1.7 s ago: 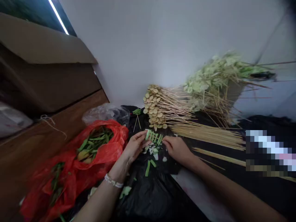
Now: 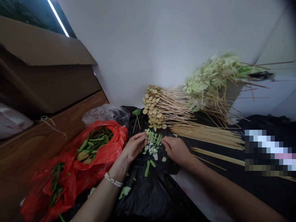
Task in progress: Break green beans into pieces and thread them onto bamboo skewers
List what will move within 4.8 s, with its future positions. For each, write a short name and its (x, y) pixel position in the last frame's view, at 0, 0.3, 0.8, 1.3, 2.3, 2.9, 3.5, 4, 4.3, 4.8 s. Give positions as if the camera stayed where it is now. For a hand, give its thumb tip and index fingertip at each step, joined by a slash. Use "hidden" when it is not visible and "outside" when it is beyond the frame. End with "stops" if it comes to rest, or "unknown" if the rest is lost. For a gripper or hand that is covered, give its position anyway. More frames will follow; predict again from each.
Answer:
left hand: (147, 136)/(146, 133) (148, 137)/(147, 135) (149, 138)/(147, 136) (149, 136)/(147, 135) (152, 138)/(152, 137) (150, 136)/(149, 137) (150, 137)/(149, 138) (151, 138)/(150, 139) (152, 138)/(151, 138) (149, 137)/(149, 136)

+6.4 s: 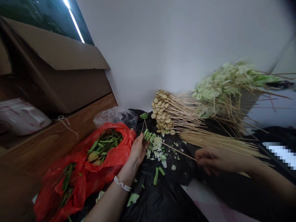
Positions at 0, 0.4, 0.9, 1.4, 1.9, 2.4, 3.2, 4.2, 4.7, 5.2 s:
bamboo skewer with green bean pieces: (172, 148) (155, 128) (144, 122) stops
left hand: (144, 133)/(146, 134) (141, 135)/(148, 134) (141, 135)/(145, 133) (143, 134)/(146, 133) (155, 138)/(158, 139) (156, 138)/(160, 143) (114, 140)/(116, 135) (115, 148)/(116, 138) unknown
right hand: (197, 165)/(204, 170) (163, 141)/(165, 144) (145, 130)/(146, 132) (153, 136)/(152, 140) (195, 140)/(193, 141) (198, 143)/(196, 144) stops

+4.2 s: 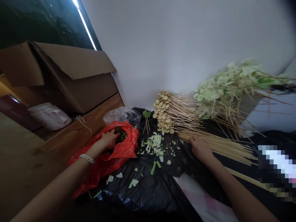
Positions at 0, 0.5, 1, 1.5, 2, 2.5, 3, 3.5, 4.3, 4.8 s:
handful of green beans: (117, 134) (117, 133) (116, 131) (106, 122) (120, 110) (179, 139) (177, 147) (163, 141) stops
right hand: (194, 144)/(191, 143) (194, 144)/(191, 143) (194, 144)/(191, 143) (194, 144)/(191, 143) (194, 144)/(191, 143) (194, 144)/(190, 142) (194, 144)/(191, 142) (173, 149)/(176, 149) (174, 148)/(172, 149) (165, 148)/(166, 149)

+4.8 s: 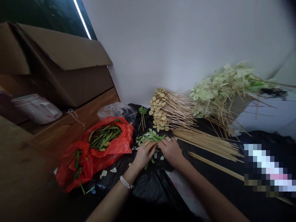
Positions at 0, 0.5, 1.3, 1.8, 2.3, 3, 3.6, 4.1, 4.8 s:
green bean: (157, 144) (158, 146) (164, 142) (164, 140) (157, 146) (157, 146) (162, 146) (156, 145) (156, 143)
left hand: (155, 147)/(158, 144) (156, 150)/(158, 151) (148, 144)/(150, 150) (155, 147)/(155, 152) (155, 149)/(157, 150) (156, 145)/(158, 152) (156, 145)/(162, 152) (156, 147)/(156, 153) (152, 141)/(156, 147)
right hand: (158, 145)/(159, 146) (158, 150)/(159, 150) (175, 131)/(173, 132) (175, 132)/(173, 130) (159, 147)/(157, 146) (161, 146)/(156, 148) (169, 134)/(168, 135) (161, 146)/(156, 141) (161, 142)/(159, 143)

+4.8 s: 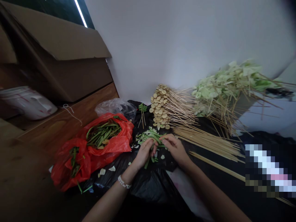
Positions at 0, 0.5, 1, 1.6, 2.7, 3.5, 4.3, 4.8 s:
green bean: (157, 142) (160, 144) (158, 147) (155, 154) hidden hidden hidden hidden
green bean: hidden hidden hidden hidden (160, 140) (161, 153) (166, 143) (161, 147)
left hand: (153, 140)/(158, 145) (160, 147)/(159, 154) (159, 146)/(156, 154) (156, 142)/(161, 154) (150, 138)/(152, 145) (161, 151)/(160, 159) (161, 149)/(163, 154) (160, 150)/(162, 153)
right hand: (163, 141)/(160, 142) (163, 145)/(159, 142) (159, 148)/(159, 152) (160, 144)/(156, 139) (170, 139)/(170, 144) (162, 154)/(162, 160) (173, 133)/(171, 133) (163, 147)/(161, 149)

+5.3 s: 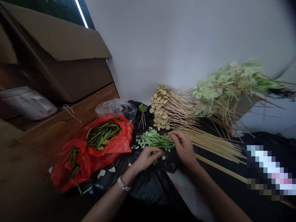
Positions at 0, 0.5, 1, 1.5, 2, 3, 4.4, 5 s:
green bean: (166, 145) (162, 143) (160, 149) (157, 149) (153, 155) hidden hidden hidden
green bean: hidden hidden hidden hidden hidden (157, 137) (161, 151) (156, 142)
left hand: (163, 153)/(163, 156) (159, 147)/(161, 154) (161, 152)/(158, 158) (157, 145)/(157, 154) (155, 142)/(159, 154) (146, 137)/(147, 135) (162, 152)/(161, 159) (151, 139)/(154, 143)
right hand: (172, 136)/(169, 135) (166, 140)/(166, 139) (163, 151)/(162, 153) (159, 148)/(159, 153) (160, 147)/(154, 141) (168, 139)/(166, 142) (165, 154)/(164, 156) (165, 140)/(162, 140)

